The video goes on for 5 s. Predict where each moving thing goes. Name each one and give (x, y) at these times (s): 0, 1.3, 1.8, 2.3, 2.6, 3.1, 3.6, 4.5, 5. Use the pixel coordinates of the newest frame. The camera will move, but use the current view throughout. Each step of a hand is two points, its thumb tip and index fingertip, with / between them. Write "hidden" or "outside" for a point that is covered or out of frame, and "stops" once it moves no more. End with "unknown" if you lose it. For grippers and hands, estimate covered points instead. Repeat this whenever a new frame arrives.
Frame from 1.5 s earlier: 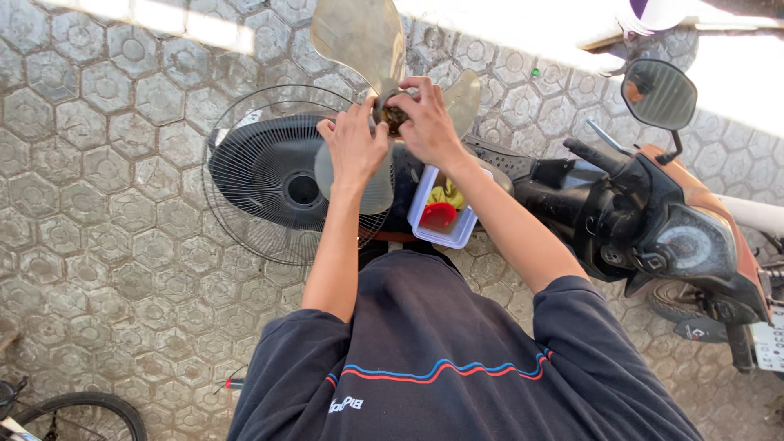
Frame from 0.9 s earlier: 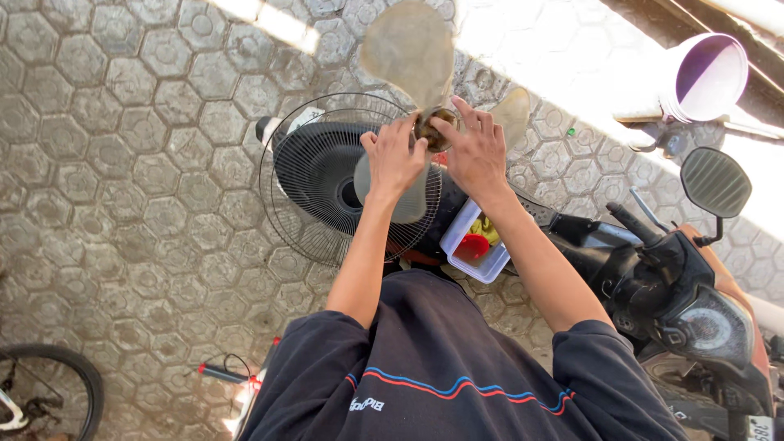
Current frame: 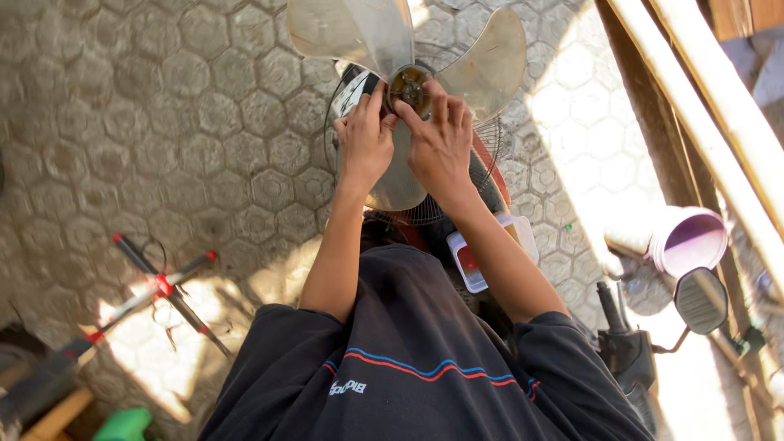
translucent three-blade fan propeller: (412, 92) (110, 277) (126, 282) (142, 286) (153, 289) (197, 293) (207, 302) (451, 243) (454, 232)
round red plastic lid: (468, 260) (468, 260) (468, 260) (468, 260) (468, 260) (468, 260) (468, 260) (468, 260) (485, 245)
left hand: (394, 114)/(383, 80) (128, 284)/(95, 290) unknown
right hand: (418, 128)/(400, 105) (154, 300)/(113, 318) (143, 316)/(117, 326) (170, 310)/(146, 316) (200, 294)/(170, 286) (227, 305)/(200, 302) (242, 322)/(220, 323) (489, 253)/(503, 241) (497, 245)/(500, 235)

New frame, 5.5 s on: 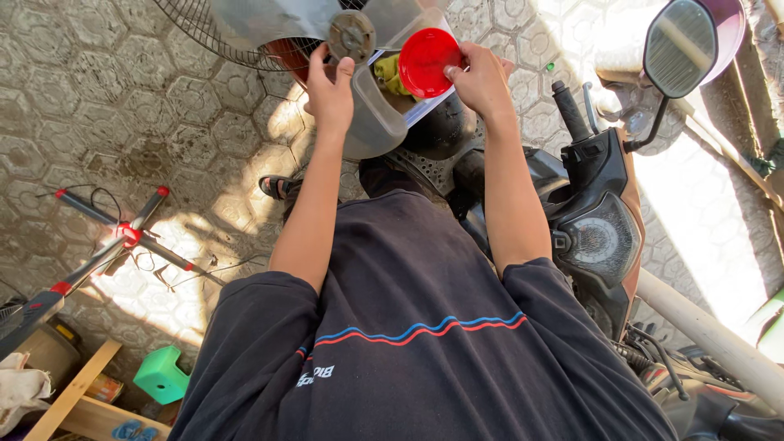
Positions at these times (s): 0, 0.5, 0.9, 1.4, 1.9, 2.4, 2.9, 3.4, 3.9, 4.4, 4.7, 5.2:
translucent three-blade fan propeller: (352, 37) (369, 49) (376, 53) (352, 44) (340, 56) (317, 59) (280, 80) (176, 122) (107, 181) (83, 200) (77, 207) (56, 214)
round red plastic lid: (430, 62) (409, 41) (435, 41) (424, 81) (422, 79) stops
left hand: (350, 55)/(328, 42) (371, 69)/(351, 57) (372, 71)/(351, 56) (348, 61)/(328, 47) (334, 79)/(312, 60) (315, 85)/(289, 68) (282, 102)/(250, 87) (187, 144)/(154, 138) (118, 207)/(107, 193) (99, 219)/(88, 219) (90, 223)/(85, 227) (74, 229)/(65, 234)
right hand: (446, 70)/(450, 60) (430, 47)/(436, 35) (459, 40)/(460, 35) (436, 81)/(445, 66) (373, 78)/(357, 66) (352, 91)/(326, 85) (300, 123)/(290, 113) (224, 129)/(205, 118) (134, 196)/(104, 205) (123, 236)/(66, 236) (101, 199)/(9, 192) (156, 164)/(100, 127)

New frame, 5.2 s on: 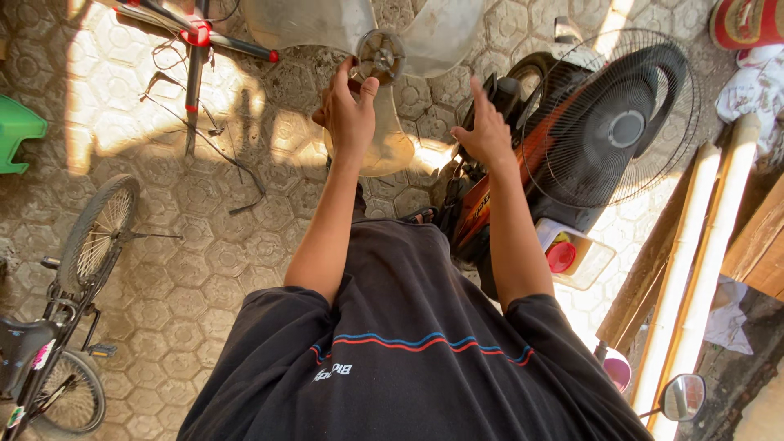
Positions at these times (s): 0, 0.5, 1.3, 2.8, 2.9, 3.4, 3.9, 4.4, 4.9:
translucent three-blade fan propeller: (380, 56) (386, 22) outside (598, 187) (598, 190) (623, 160) (630, 147) (643, 151) (643, 151)
right hand: (456, 124)/(474, 77) (429, 88)/(438, 59) (456, 55)/(469, 39) (620, 285)/(612, 275) (604, 283)/(609, 277) (601, 268)/(609, 260) (571, 259)/(583, 256) (599, 251)/(599, 254) (516, 165)/(527, 170)

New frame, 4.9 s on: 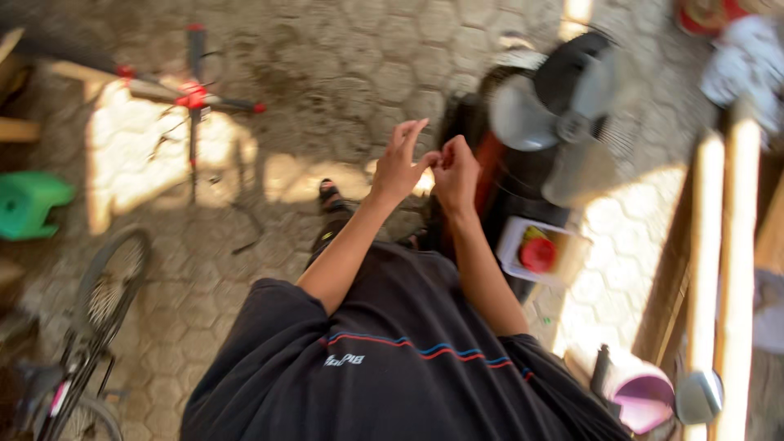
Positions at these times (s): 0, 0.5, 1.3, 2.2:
left hand: (429, 152)/(422, 121) (175, 56)/(149, 33) outside outside
right hand: (435, 156)/(445, 158) (232, 70)/(210, 20) outside outside

